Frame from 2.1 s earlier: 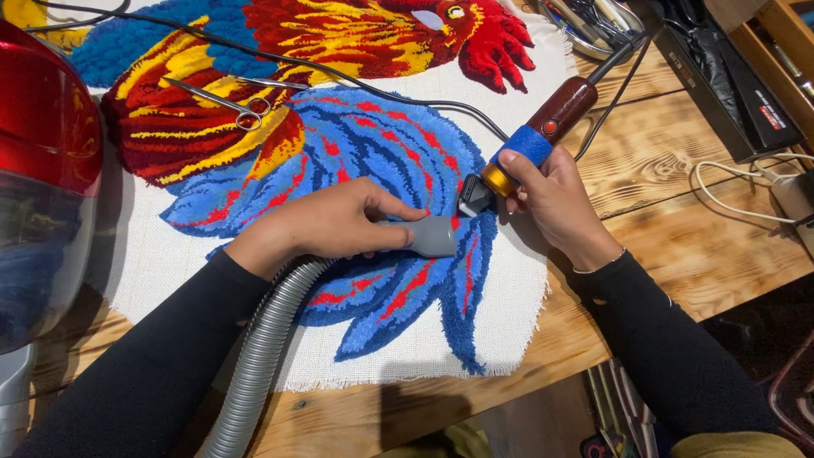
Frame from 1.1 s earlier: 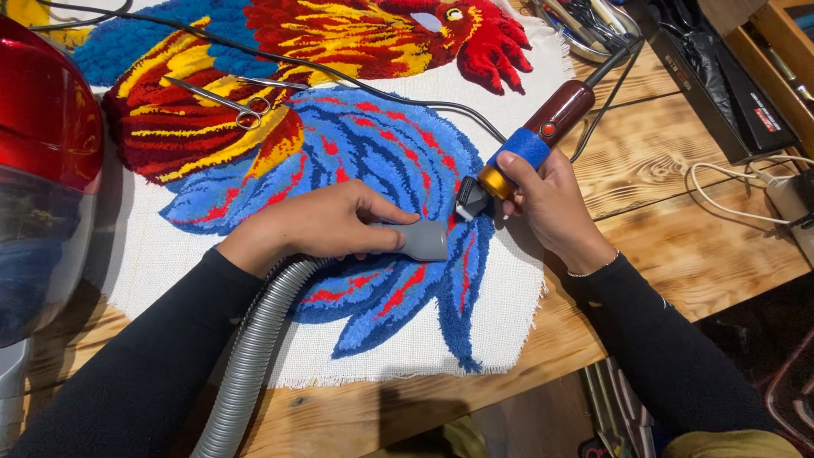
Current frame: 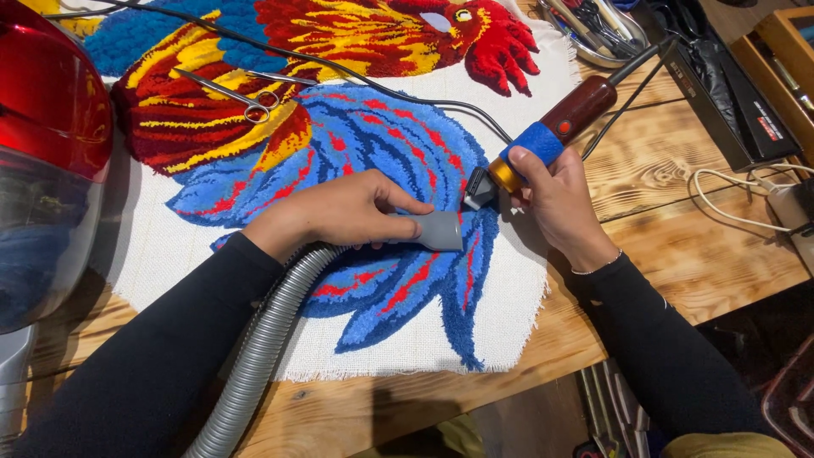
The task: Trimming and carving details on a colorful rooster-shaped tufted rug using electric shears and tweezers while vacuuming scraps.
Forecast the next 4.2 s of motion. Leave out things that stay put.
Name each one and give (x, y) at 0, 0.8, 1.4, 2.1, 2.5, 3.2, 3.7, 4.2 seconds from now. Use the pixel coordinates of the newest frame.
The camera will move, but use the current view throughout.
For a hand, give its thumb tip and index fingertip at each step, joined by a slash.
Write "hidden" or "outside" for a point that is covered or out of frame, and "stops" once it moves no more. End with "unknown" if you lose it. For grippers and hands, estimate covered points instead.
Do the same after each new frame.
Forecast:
electric rug trimmer with maroon handle and blue tape: (539, 142) (530, 150) (522, 159) (525, 161) (540, 152) (539, 156) (528, 164) (543, 164)
gray vacuum nozzle with ribbed hose: (436, 230) (435, 235) (428, 241) (423, 243) (433, 240) (436, 242) (420, 251) (441, 243)
left hand: (416, 232)/(434, 216) (415, 238)/(434, 220) (407, 242)/(428, 227) (402, 244)/(424, 227) (411, 242)/(432, 226) (417, 244)/(437, 228) (396, 252)/(419, 235) (419, 245)/(439, 226)
right hand: (514, 149)/(516, 156) (510, 155)/(512, 158) (501, 165)/(506, 165) (500, 167)/(506, 169) (513, 158)/(516, 165) (514, 158)/(514, 169) (502, 168)/(511, 171) (516, 166)/(512, 180)

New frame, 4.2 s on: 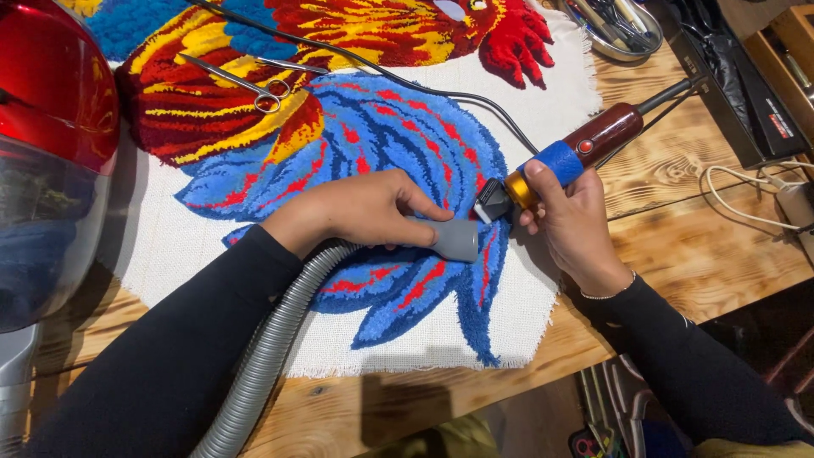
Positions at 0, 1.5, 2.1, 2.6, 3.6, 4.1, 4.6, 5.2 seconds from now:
electric rug trimmer with maroon handle and blue tape: (560, 160) (553, 166) (539, 182) (544, 179) (540, 182) (546, 180) (553, 180) (535, 191)
gray vacuum nozzle with ribbed hose: (453, 239) (437, 252) (429, 258) stops
left hand: (432, 241)/(451, 222) (411, 254)/(437, 236) (405, 257)/(430, 240) stops
right hand: (532, 162)/(526, 176) (523, 169)/(522, 184) (515, 183)/(523, 188) (516, 183)/(524, 189) (514, 182)/(518, 192) (518, 182)/(519, 195) (522, 181)/(526, 190) (511, 192)/(518, 199)

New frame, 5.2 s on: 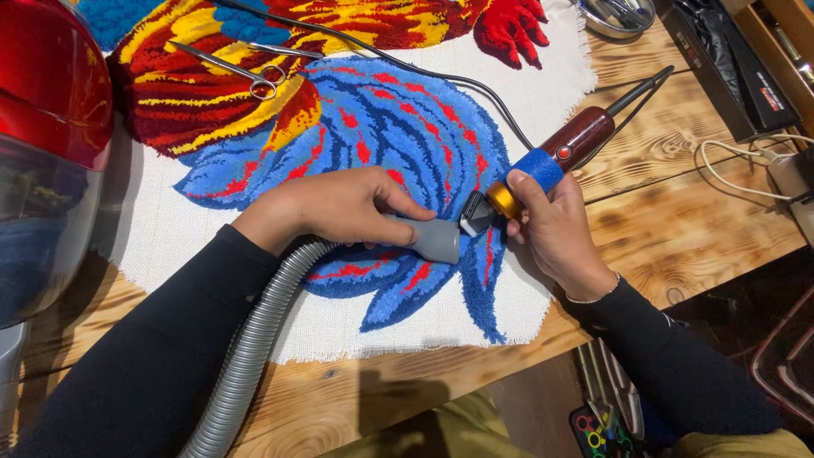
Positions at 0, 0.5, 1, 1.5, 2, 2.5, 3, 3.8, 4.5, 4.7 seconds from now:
electric rug trimmer with maroon handle and blue tape: (539, 169) (544, 165) (554, 163) (534, 176) (542, 172) (551, 169) (535, 179) (543, 180) (540, 181) (536, 184)
left hand: (411, 241)/(435, 223) (410, 242)/(435, 224) (409, 244)/(433, 227) (406, 245)/(432, 229) (401, 247)/(427, 230) (405, 247)/(430, 232) (403, 249)/(429, 232) (402, 250)/(426, 229) (400, 255)/(426, 236) (400, 255)/(426, 237)
right hand: (516, 171)/(521, 178) (519, 167)/(518, 181) (523, 164)/(528, 173) (511, 177)/(519, 181) (515, 175)/(526, 179) (518, 172)/(522, 183) (510, 184)/(518, 185) stops

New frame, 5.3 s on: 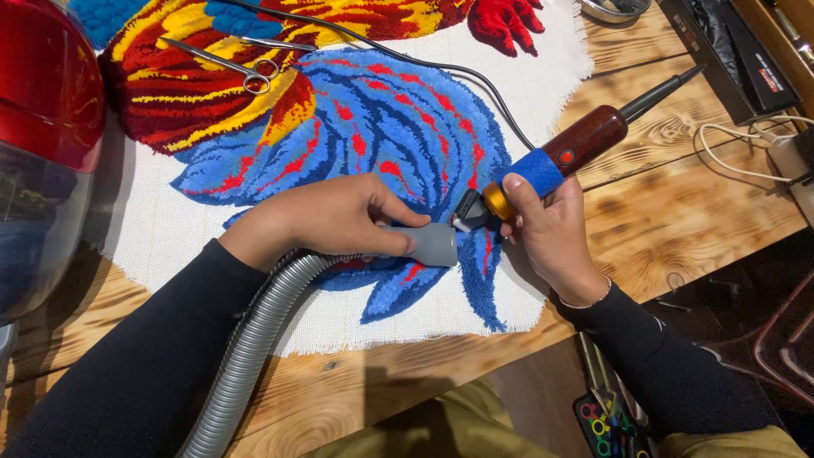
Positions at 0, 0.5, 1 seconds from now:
left hand: (409, 252)/(429, 226) (400, 255)/(423, 234) (392, 259)/(415, 238)

